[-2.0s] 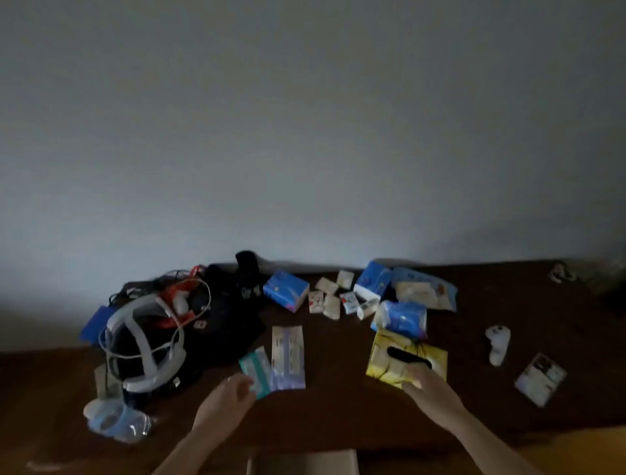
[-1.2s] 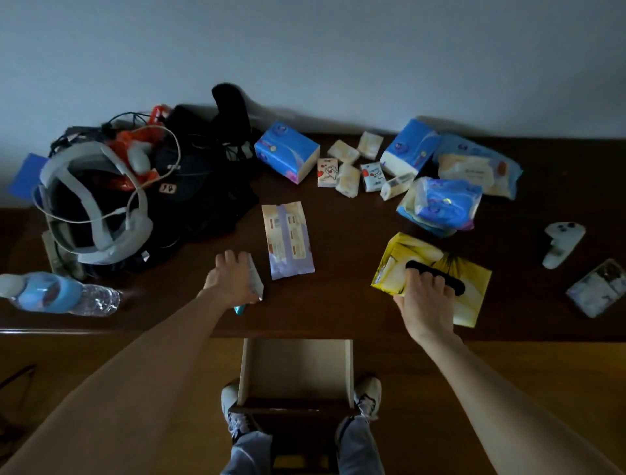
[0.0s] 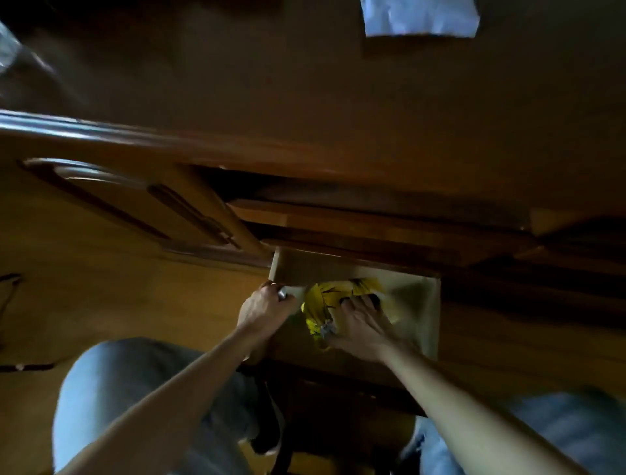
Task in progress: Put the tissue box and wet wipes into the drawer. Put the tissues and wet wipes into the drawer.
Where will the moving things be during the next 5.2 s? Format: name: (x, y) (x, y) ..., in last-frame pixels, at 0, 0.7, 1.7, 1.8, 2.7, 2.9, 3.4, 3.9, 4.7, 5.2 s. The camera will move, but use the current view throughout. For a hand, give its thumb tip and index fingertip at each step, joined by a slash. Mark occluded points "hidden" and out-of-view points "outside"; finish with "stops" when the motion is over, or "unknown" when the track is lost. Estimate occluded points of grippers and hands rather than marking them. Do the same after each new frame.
yellow floral tissue box: (342, 309) (345, 331) (332, 321) (325, 322) (294, 337) (294, 337) (290, 334) (290, 336) (291, 388) hidden
small teal wet wipes pack: (287, 293) (284, 310) (257, 306) (255, 310) (340, 303) (340, 303) (335, 316) (326, 348) hidden hidden
cream and lavender wet wipes pack: (420, 14) (420, 14) (420, 14) (420, 14) (420, 14) (420, 14) (420, 14) (420, 14) (420, 14) outside
left hand: (292, 300)/(289, 303) (279, 312)/(275, 299) (248, 307)/(244, 298) (245, 311)/(242, 301) (339, 342)/(351, 321) (307, 313)/(313, 299) (302, 342)/(302, 297) (300, 343)/(304, 295) (468, 7)/outside (484, 2)/outside
right hand: (323, 341)/(342, 312) (344, 359)/(348, 339) (337, 319)/(365, 286) (331, 322)/(353, 285) (350, 304)/(348, 303) (362, 320)/(366, 312) (340, 338)/(337, 319) (330, 351)/(329, 328) outside outside

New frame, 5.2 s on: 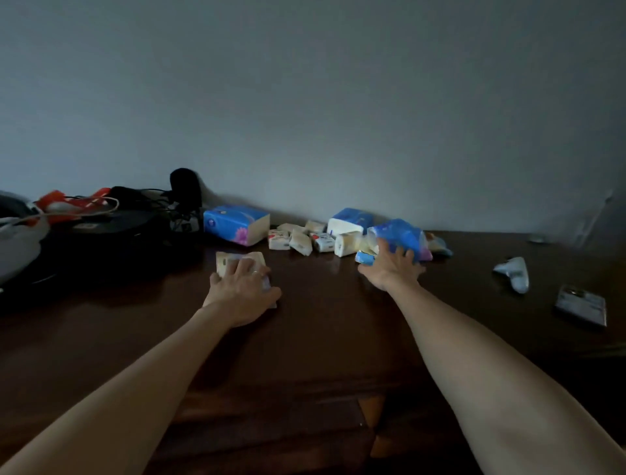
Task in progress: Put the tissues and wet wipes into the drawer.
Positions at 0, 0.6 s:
cream and lavender wet wipes pack: (243, 270) (262, 311)
crumpled blue tissue pack: (396, 242) (362, 266)
left hand: (278, 294)/(269, 268) (307, 347)/(285, 321)
right hand: (360, 265)/(378, 242) (346, 292)/(363, 298)

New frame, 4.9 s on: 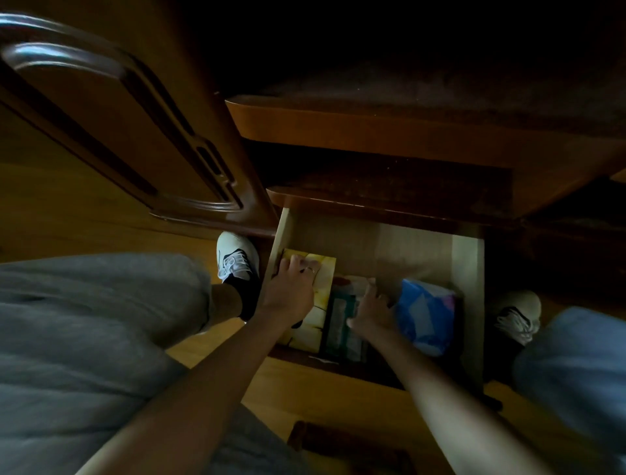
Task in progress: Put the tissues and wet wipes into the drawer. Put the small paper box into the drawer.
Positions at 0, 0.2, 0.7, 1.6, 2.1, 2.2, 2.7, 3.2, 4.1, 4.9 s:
crumpled blue tissue pack: (425, 315) (425, 315) (425, 315) (425, 315) (445, 338) (445, 335) (460, 349) (459, 350) hidden hidden
left hand: (307, 285)/(309, 269) (309, 286)/(312, 266) (313, 289)/(312, 264) (313, 290)/(312, 267) (334, 291)/(338, 266) (366, 297)/(372, 276) (395, 342)/(399, 348) (398, 321)/(398, 322) outside outside
right hand: (346, 320)/(371, 284) (356, 323)/(376, 290) (357, 322)/(365, 298) (358, 320)/(358, 285) (406, 291)/(417, 255) (419, 314)/(430, 280) (432, 321)/(425, 301) (445, 304)/(435, 290) outside outside

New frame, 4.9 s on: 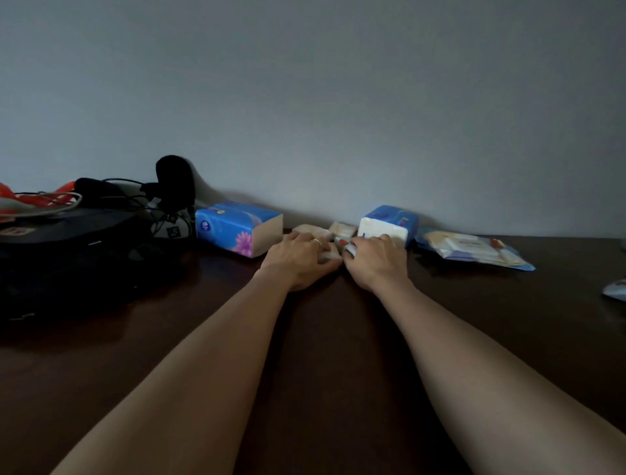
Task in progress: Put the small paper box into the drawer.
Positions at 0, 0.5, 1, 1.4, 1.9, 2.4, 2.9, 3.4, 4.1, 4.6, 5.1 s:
small red and white tissue packet: (291, 253) (266, 311) outside outside outside outside outside outside outside outside outside
small cream tissue packet: (330, 254) (329, 301) outside outside outside outside outside outside outside outside outside
small light blue cartoon tissue packet: (348, 248) (357, 289) outside outside outside outside outside outside outside outside outside
left hand: (340, 259)/(327, 244) (342, 314)/(318, 287) outside outside outside outside outside outside outside outside outside
right hand: (345, 243)/(355, 248) (353, 294)/(358, 276) outside/(384, 432) outside outside outside outside outside outside outside outside

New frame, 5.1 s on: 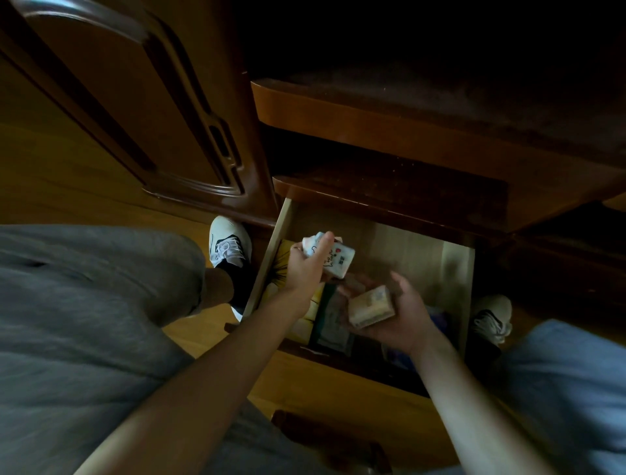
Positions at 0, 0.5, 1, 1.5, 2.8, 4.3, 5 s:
small red and white tissue packet: (321, 250) (326, 257) (342, 261) (342, 269) (299, 228) (303, 233) (303, 233)
small cream tissue packet: (325, 251) (330, 261) (343, 271) (343, 275) (299, 228) (303, 233) (303, 233)
small light blue cartoon tissue packet: (331, 256) (337, 271) (345, 281) (345, 281) (299, 228) (303, 233) (303, 233)
small cream tissue packet: (371, 307) (356, 264) (345, 294) (342, 293) (300, 229) stops
left hand: (330, 237)/(317, 244) (339, 245)/(333, 253) (331, 241)/(348, 266) (346, 252)/(350, 267) (280, 249)/(273, 222) (285, 256)/(275, 221) unknown
right hand: (387, 269)/(354, 276) (359, 271)/(359, 240) (330, 302)/(351, 246) (328, 303)/(353, 244) (298, 226)/(324, 233) (338, 244)/(346, 241) outside

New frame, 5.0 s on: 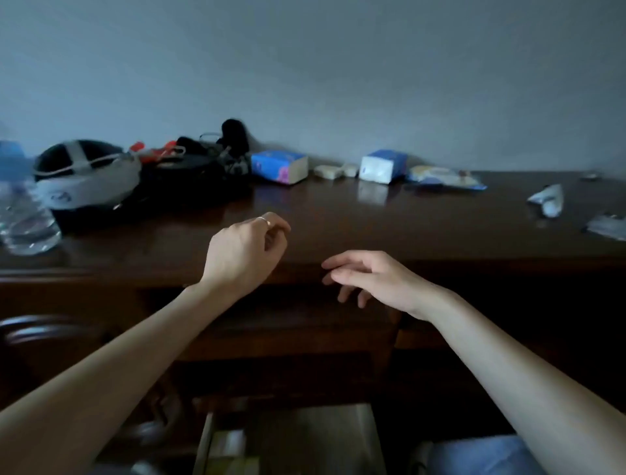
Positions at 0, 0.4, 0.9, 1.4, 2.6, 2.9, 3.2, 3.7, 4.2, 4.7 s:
small cream tissue packet: (328, 171) (328, 171) (328, 171) (334, 173) (326, 162) (326, 166) (293, 293) (222, 458) (200, 461) (213, 462)
small cream tissue packet: (350, 170) (350, 170) (346, 170) (343, 170) (349, 190) (350, 203) (336, 307) (274, 464) (280, 440) (261, 437)
blue floral tissue pack: (280, 166) (280, 166) (280, 166) (280, 166) (318, 186) (321, 195) (307, 202) hidden hidden hidden
blue floral tissue pack: (383, 166) (383, 166) (383, 166) (383, 166) (363, 171) (366, 180) (364, 199) hidden hidden hidden
left hand: (280, 233)/(285, 228) (323, 208)/(322, 203) (328, 180)/(327, 164) (336, 177)/(326, 174) (332, 162)/(319, 167) (331, 170)/(318, 173) (312, 304)/(286, 281) (242, 449)/(231, 461) (208, 458)/(191, 455) (220, 458)/(204, 454)
right hand: (334, 274)/(324, 268) (373, 214)/(381, 203) (349, 178)/(343, 160) (344, 171)/(349, 167) (356, 177)/(359, 180) (362, 184)/(364, 180) (365, 284)/(352, 297) (276, 450)/(278, 460) (279, 439)/(290, 427) (269, 435)/(277, 423)

